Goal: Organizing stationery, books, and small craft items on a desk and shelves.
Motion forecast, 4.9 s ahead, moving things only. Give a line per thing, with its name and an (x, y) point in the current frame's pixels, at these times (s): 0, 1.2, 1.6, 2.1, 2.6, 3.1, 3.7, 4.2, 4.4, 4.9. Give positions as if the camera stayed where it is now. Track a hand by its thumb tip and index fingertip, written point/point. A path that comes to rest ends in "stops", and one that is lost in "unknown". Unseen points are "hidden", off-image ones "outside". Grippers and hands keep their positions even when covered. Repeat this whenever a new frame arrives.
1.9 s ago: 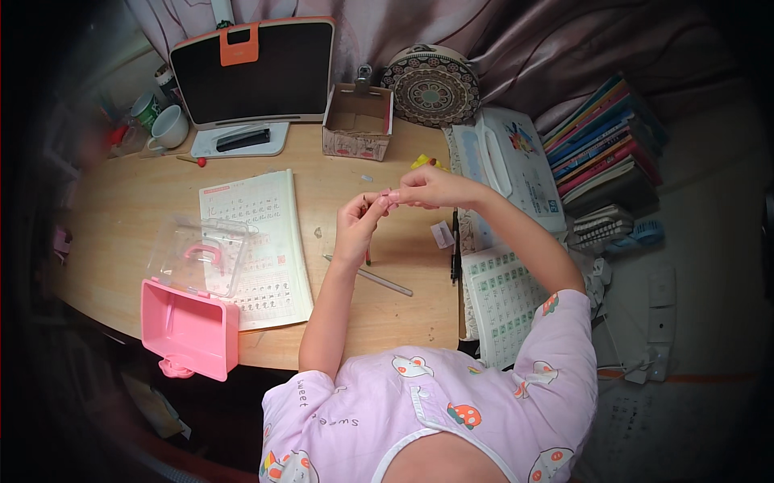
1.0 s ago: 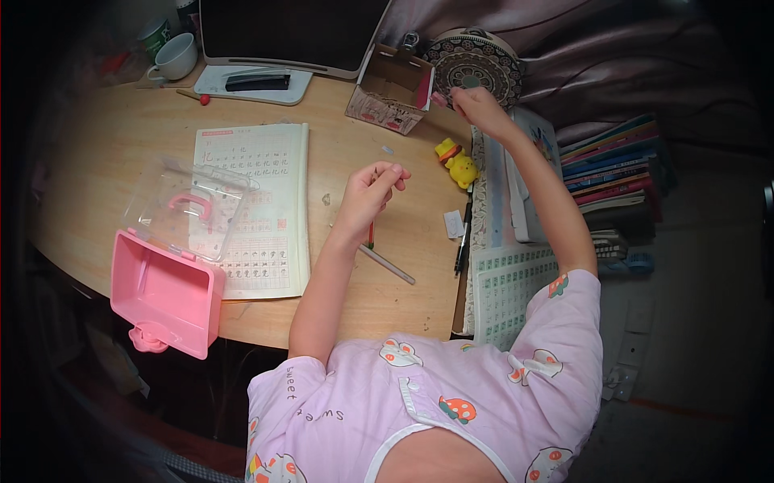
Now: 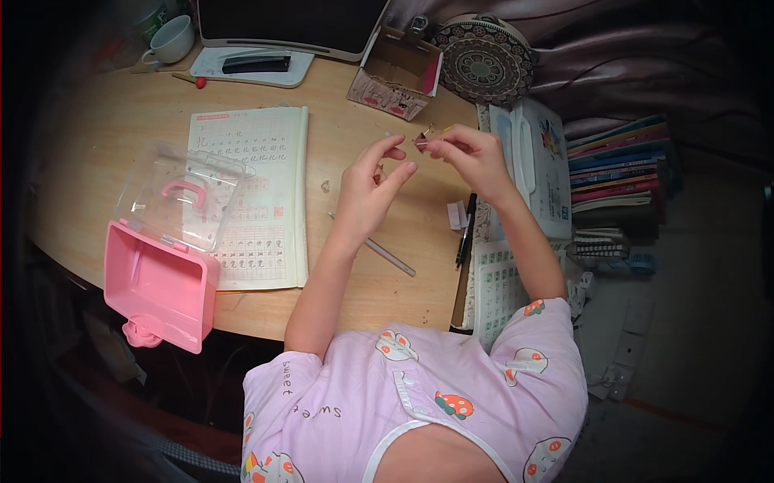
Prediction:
small pink binder clip: (421, 142) (451, 71) (440, 73) (440, 72) (439, 72) (439, 72) (445, 74) stops
yellow bear toy: (447, 130) (447, 130) (447, 130) (447, 130) (447, 130) (447, 130) (447, 130) (468, 156) (455, 147) (411, 52)
red pencil with green end: hidden hidden hidden hidden (326, 136) (328, 131) (330, 128) (304, 227) hidden hidden
left hand: (406, 162)/(405, 153) (370, 127)/(374, 121) (375, 132)/(377, 126) (375, 133)/(380, 127) (400, 104)/(396, 92) (398, 100)/(398, 92) (406, 98)/(405, 90) (403, 179)/(413, 156) (356, 270)/(359, 257) (260, 340)/(258, 334)
right hand: (433, 144)/(431, 144) (456, 65)/(450, 75) (440, 66)/(445, 82) (453, 62)/(448, 83) (432, 98)/(431, 97) (437, 66)/(446, 66) (457, 99)/(494, 69) (479, 164)/(482, 125) (462, 155)/(468, 117) (426, 54)/(423, 28)

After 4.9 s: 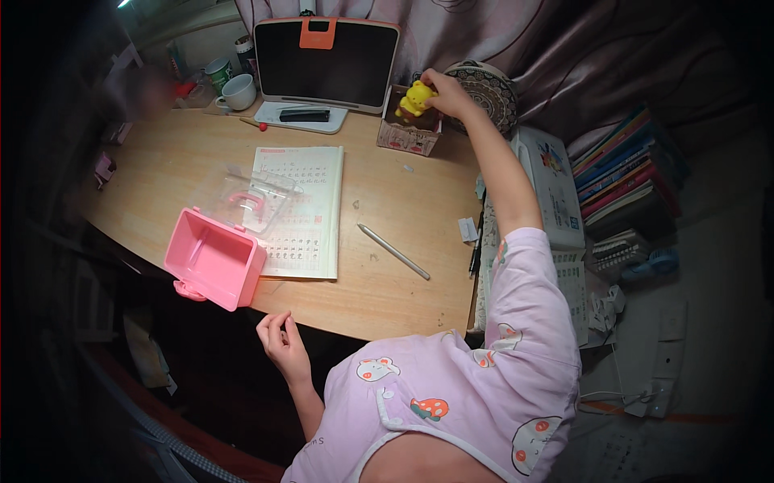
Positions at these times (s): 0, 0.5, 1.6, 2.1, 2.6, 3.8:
left hand: (288, 318)/(288, 312) (292, 296)/(292, 290) (307, 280)/(308, 276) (298, 286)/(300, 281) (290, 306)/(291, 300) (283, 323)/(286, 317)
right hand: (430, 102)/(424, 82) (414, 105)/(410, 98) (410, 102)/(407, 96) (415, 141)/(418, 125) (386, 162)/(391, 145) (374, 192)/(371, 180)

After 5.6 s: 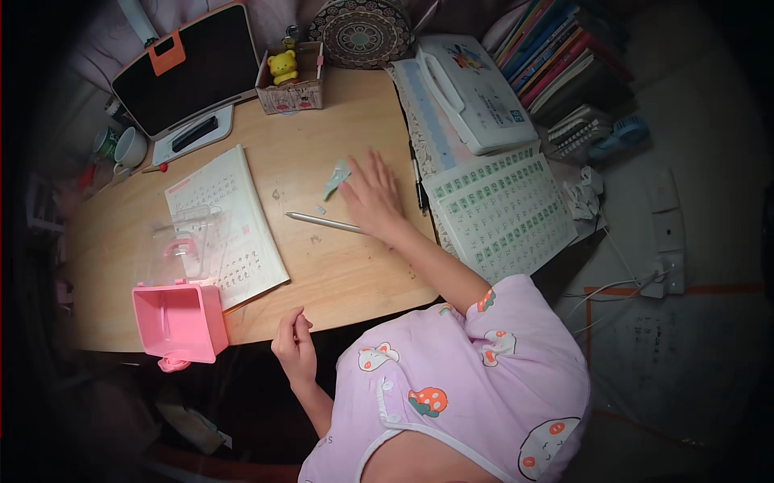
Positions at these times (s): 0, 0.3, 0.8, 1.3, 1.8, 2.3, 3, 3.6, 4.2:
red pencil with green end: hidden hidden hidden hidden hidden (314, 448) (185, 448) (91, 385) hidden
silver stylus: (327, 222) (327, 222) (327, 222) (333, 228) (311, 281) (280, 458) (172, 450) (81, 382) (66, 329)
black pens: (421, 191) (421, 191) (418, 153) (387, 163) (413, 165) (321, 372) (111, 383) hidden (44, 175)
left hand: (300, 317)/(301, 309) (304, 321)/(305, 313) (285, 323)/(279, 310) (307, 221)/(301, 228) (282, 258)/(286, 257) (256, 459)/(254, 450) (159, 443)/(157, 434) (78, 377)/(78, 372) (68, 320)/(70, 319)
right hand: (339, 189)/(353, 162) (364, 191)/(367, 168) (408, 186)/(410, 161) (397, 183)/(406, 166) (398, 189)/(394, 178) (328, 377)/(314, 347) (123, 372)/(112, 358) unknown

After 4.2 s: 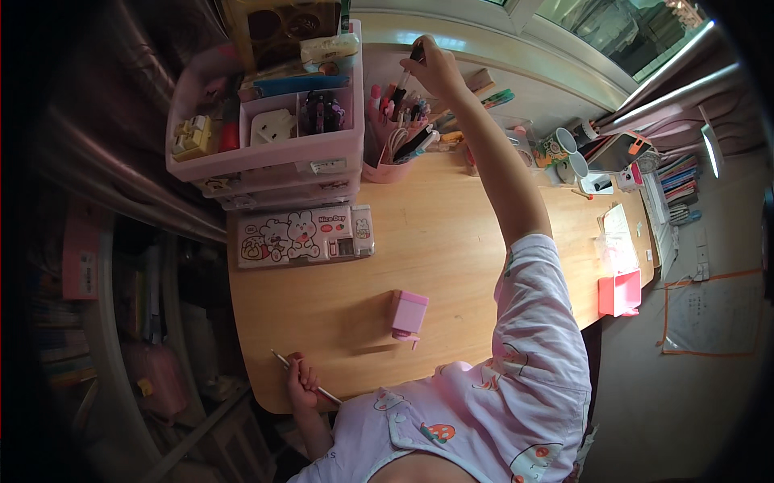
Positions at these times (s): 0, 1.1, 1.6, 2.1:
black pens: (408, 75) (404, 97) (401, 103) (397, 102)
right hand: (402, 62)/(418, 49) (398, 97)/(407, 82) (396, 101)/(405, 89) (397, 111)/(387, 100)

